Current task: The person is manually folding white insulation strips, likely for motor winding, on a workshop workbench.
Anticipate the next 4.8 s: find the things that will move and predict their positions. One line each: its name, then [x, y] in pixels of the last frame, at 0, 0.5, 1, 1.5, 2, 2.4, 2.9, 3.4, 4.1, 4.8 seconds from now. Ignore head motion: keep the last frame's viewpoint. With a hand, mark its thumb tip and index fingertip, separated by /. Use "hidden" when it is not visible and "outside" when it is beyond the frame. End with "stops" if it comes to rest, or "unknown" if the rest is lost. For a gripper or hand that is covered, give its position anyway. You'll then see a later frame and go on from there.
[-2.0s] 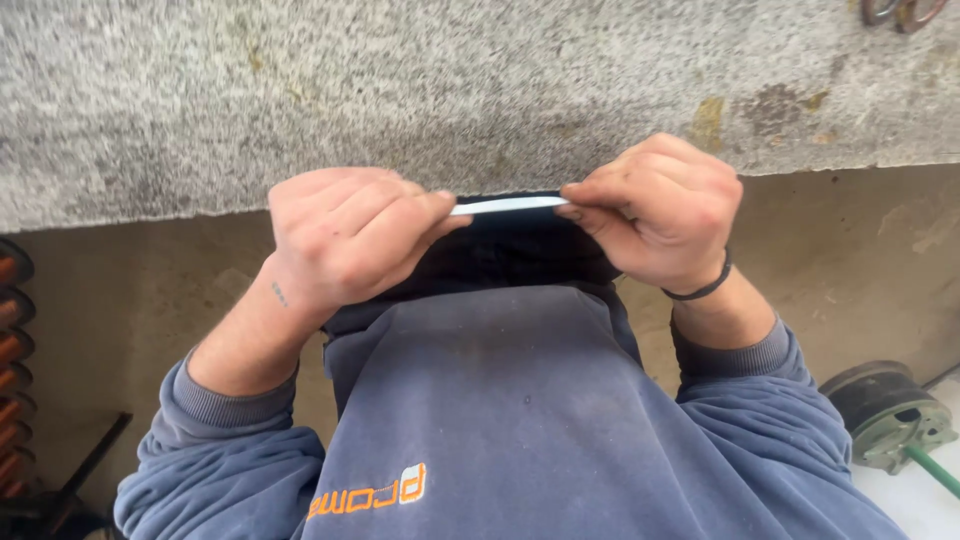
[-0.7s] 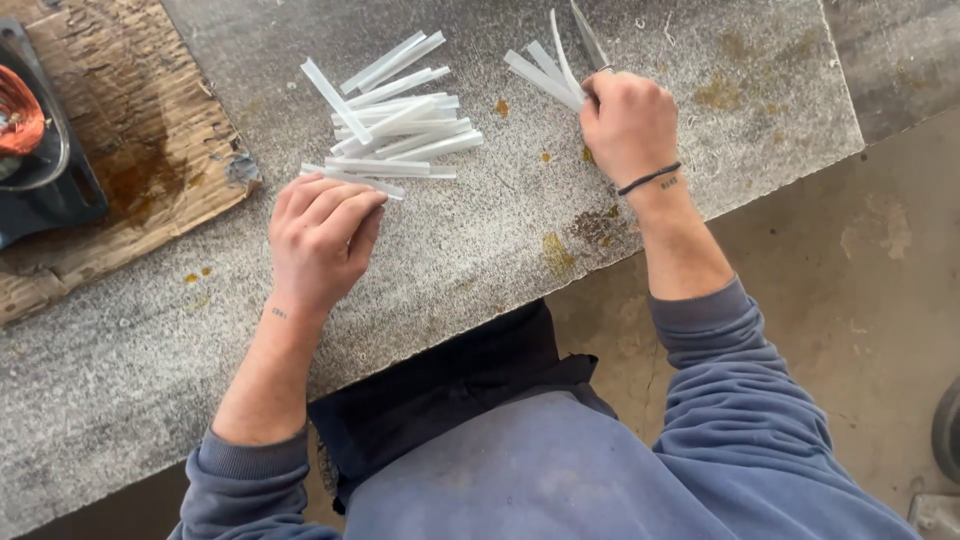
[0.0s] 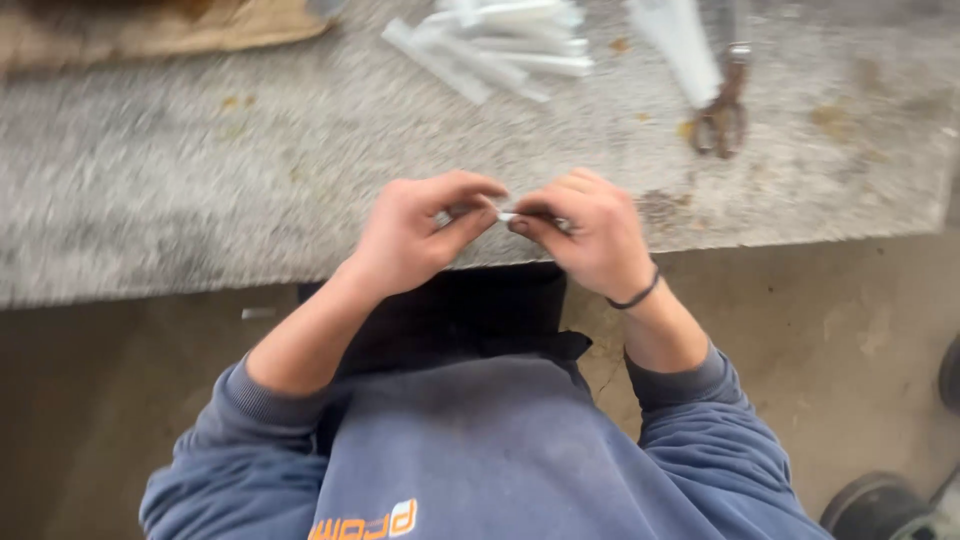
white insulation strip: [502, 214] [467, 232] [470, 246] [470, 270] [484, 283] [495, 243] [478, 270] [468, 271] [467, 282] [493, 230]
left hand: [490, 219]/[499, 192] [465, 239]/[465, 221] [463, 249]/[462, 237] [448, 264]/[449, 264] [452, 275]/[423, 289] [461, 269]/[434, 270] [469, 286]/[473, 253] [461, 278]/[458, 266] [448, 276]/[438, 280] [462, 217]/[429, 224]
right hand: [512, 227]/[523, 211] [477, 242]/[479, 224] [478, 246]/[478, 232] [489, 268]/[490, 260] [518, 280]/[542, 272] [513, 256]/[513, 229] [480, 282]/[476, 262] [477, 272]/[475, 259] [487, 282]/[492, 270] [522, 242]/[559, 233]

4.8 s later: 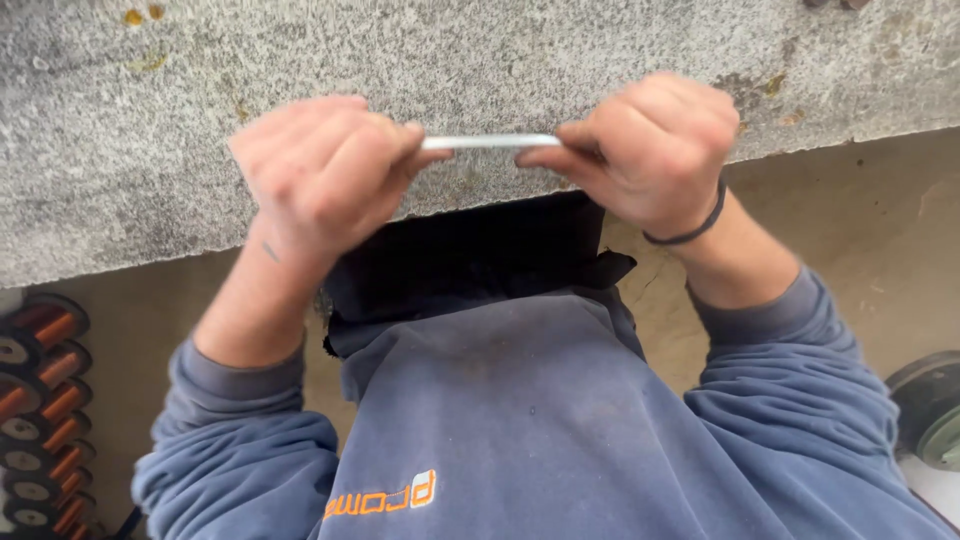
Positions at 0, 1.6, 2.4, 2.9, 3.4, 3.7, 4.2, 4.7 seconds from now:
white insulation strip: [489, 143] outside outside hidden hidden hidden hidden hidden
white insulation strip: hidden hidden hidden [544, 87] [499, 116] [487, 119] [481, 138] [560, 105]
left hand: [443, 130]/[399, 144] outside outside [528, 104]/[522, 62] [489, 124]/[485, 99] [486, 131]/[481, 108] [473, 135]/[466, 126] [360, 163]/[372, 171]

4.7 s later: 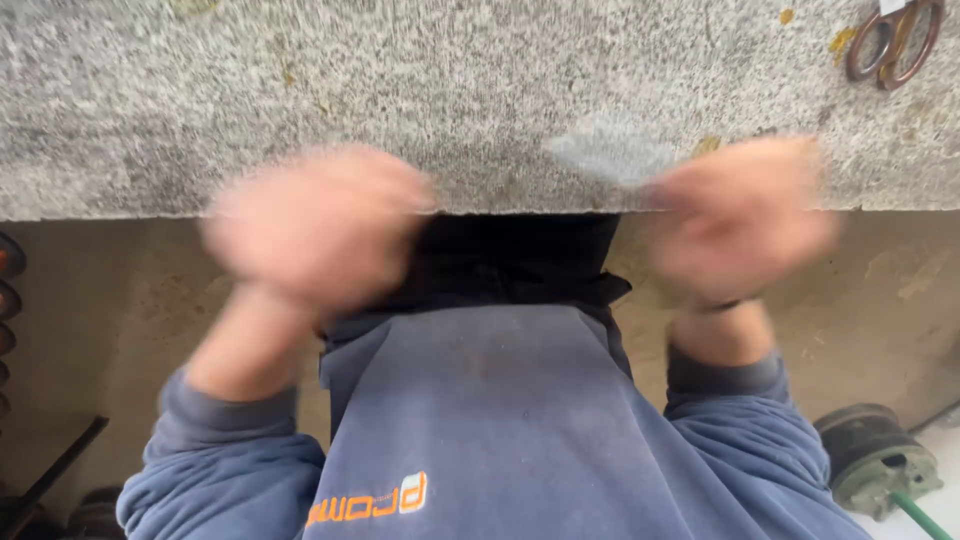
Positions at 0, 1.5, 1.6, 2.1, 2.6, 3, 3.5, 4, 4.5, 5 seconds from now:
white insulation strip: [612, 156] [561, 222] [524, 222] [522, 222] [518, 220] [514, 218] [508, 250] [521, 245] [503, 210] [553, 149]
left hand: [390, 187]/[404, 199] [529, 249]/[515, 202] [519, 251]/[514, 201] [476, 221]/[476, 200] [511, 232]/[505, 211] [511, 224]/[502, 212] [485, 246]/[469, 245] [486, 239]/[461, 237] [485, 214]/[464, 202] [496, 152]/[533, 125]
right hand: [650, 184]/[667, 190] [539, 233]/[543, 214] [518, 244]/[526, 215] [538, 229]/[536, 204] [528, 225]/[536, 203] [524, 216]/[530, 204] [540, 242]/[545, 236] [554, 246]/[587, 237] [528, 232]/[537, 202] [562, 159]/[577, 140]

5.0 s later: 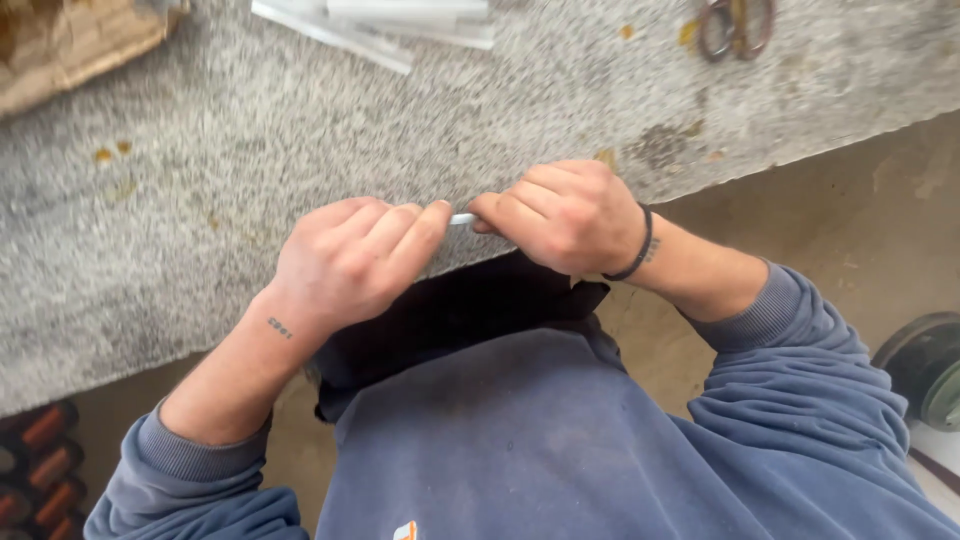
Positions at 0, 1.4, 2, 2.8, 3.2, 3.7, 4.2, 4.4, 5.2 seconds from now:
white insulation strip: [462, 219] outside outside outside outside outside [440, 40] [440, 40] hidden
white insulation strip: hidden [391, 159] [365, 70] [365, 70] [365, 70] [365, 70] [379, 200] [376, 303] [417, 359]
white insulation strip: hidden [442, 151] [472, 65] [472, 65] [472, 65] [472, 65] [495, 161] [544, 164] [539, 207]
left hand: [419, 234]/[440, 205] [387, 166]/[378, 143] outside outside outside outside [384, 281]/[354, 230] [358, 342]/[356, 319] [404, 378]/[393, 339]
right hand: [478, 222]/[483, 204] [447, 167]/[457, 147] outside outside outside outside [502, 218]/[502, 171] [529, 236]/[541, 182] [420, 366]/[401, 351]

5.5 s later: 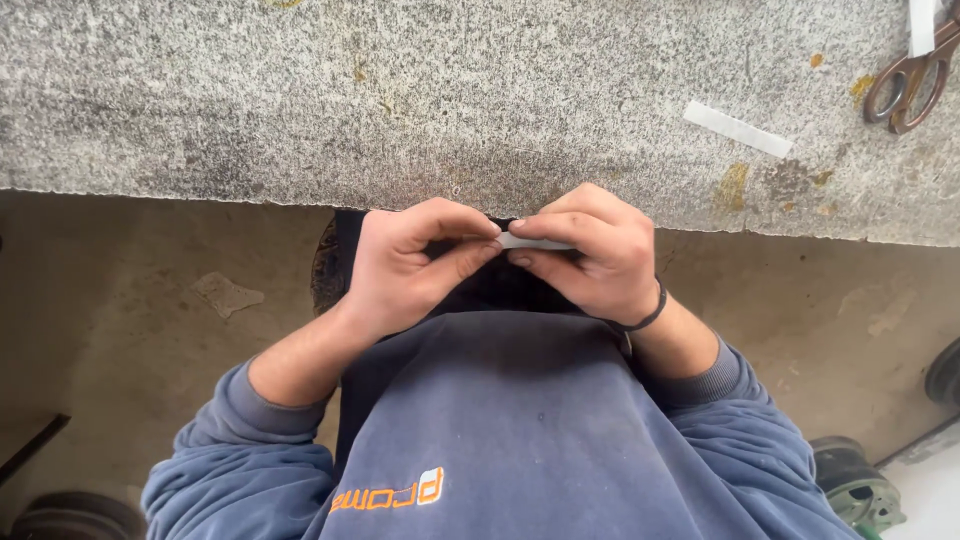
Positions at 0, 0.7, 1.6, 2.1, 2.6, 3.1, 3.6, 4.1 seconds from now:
white insulation strip: [525, 241] [512, 243] [510, 274] [519, 262] [523, 173] [502, 204] [509, 203] [508, 195]
left hand: [492, 249]/[492, 231] [504, 255]/[505, 235] [473, 263]/[472, 262] [468, 246]/[457, 253] [506, 221]/[470, 234] [501, 222]/[494, 162] [498, 208]/[500, 177] [501, 199]/[496, 181]
right hand: [513, 259]/[519, 227] [522, 253]/[527, 226] [538, 262]/[544, 254] [553, 250]/[583, 246] [543, 192]/[537, 166] [538, 202]/[527, 187] [518, 209]/[524, 186] [517, 196]/[521, 177]

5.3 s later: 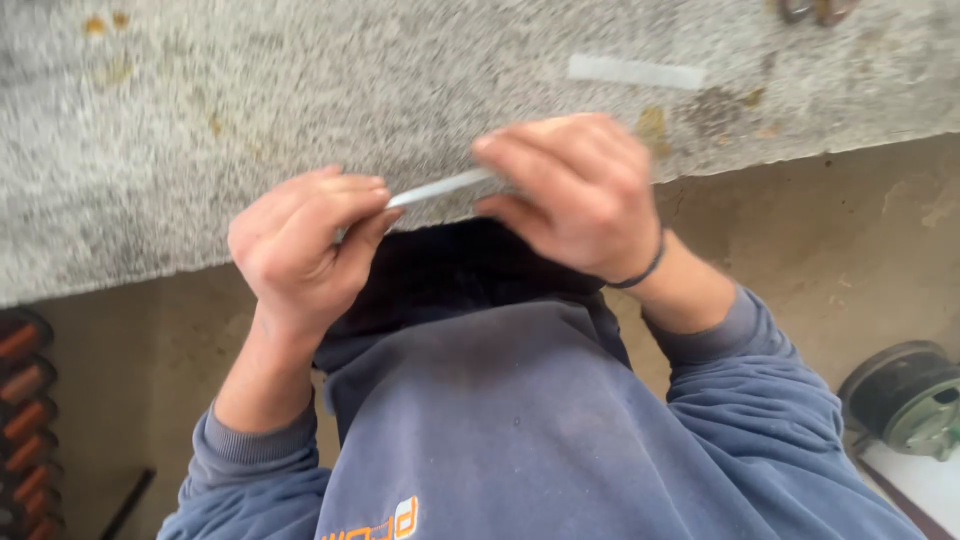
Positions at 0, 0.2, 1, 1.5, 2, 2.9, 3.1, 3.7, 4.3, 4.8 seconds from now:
white insulation strip: [441, 187] [448, 176] [470, 176] [495, 107] outside hidden hidden hidden hidden hidden
white insulation strip: [636, 72] [636, 72] [636, 72] [636, 72] [591, 106] [467, 211] [464, 219] [467, 221] [453, 235] [475, 174]
left hand: [398, 196]/[377, 193] [421, 187]/[406, 174] [432, 186]/[430, 166] [402, 99]/[452, 77] outside [455, 215]/[451, 194] [457, 231]/[453, 209] [442, 218]/[441, 217] [388, 235]/[388, 242] [427, 222]/[387, 253]
right hand: [476, 187]/[481, 152] [473, 186]/[471, 156] [499, 175]/[510, 155] [519, 123]/[536, 102] [575, 161]/[604, 101] [475, 224]/[473, 201] [472, 225]/[469, 201] [488, 215]/[479, 208] [495, 223]/[505, 212] [510, 171]/[550, 148]

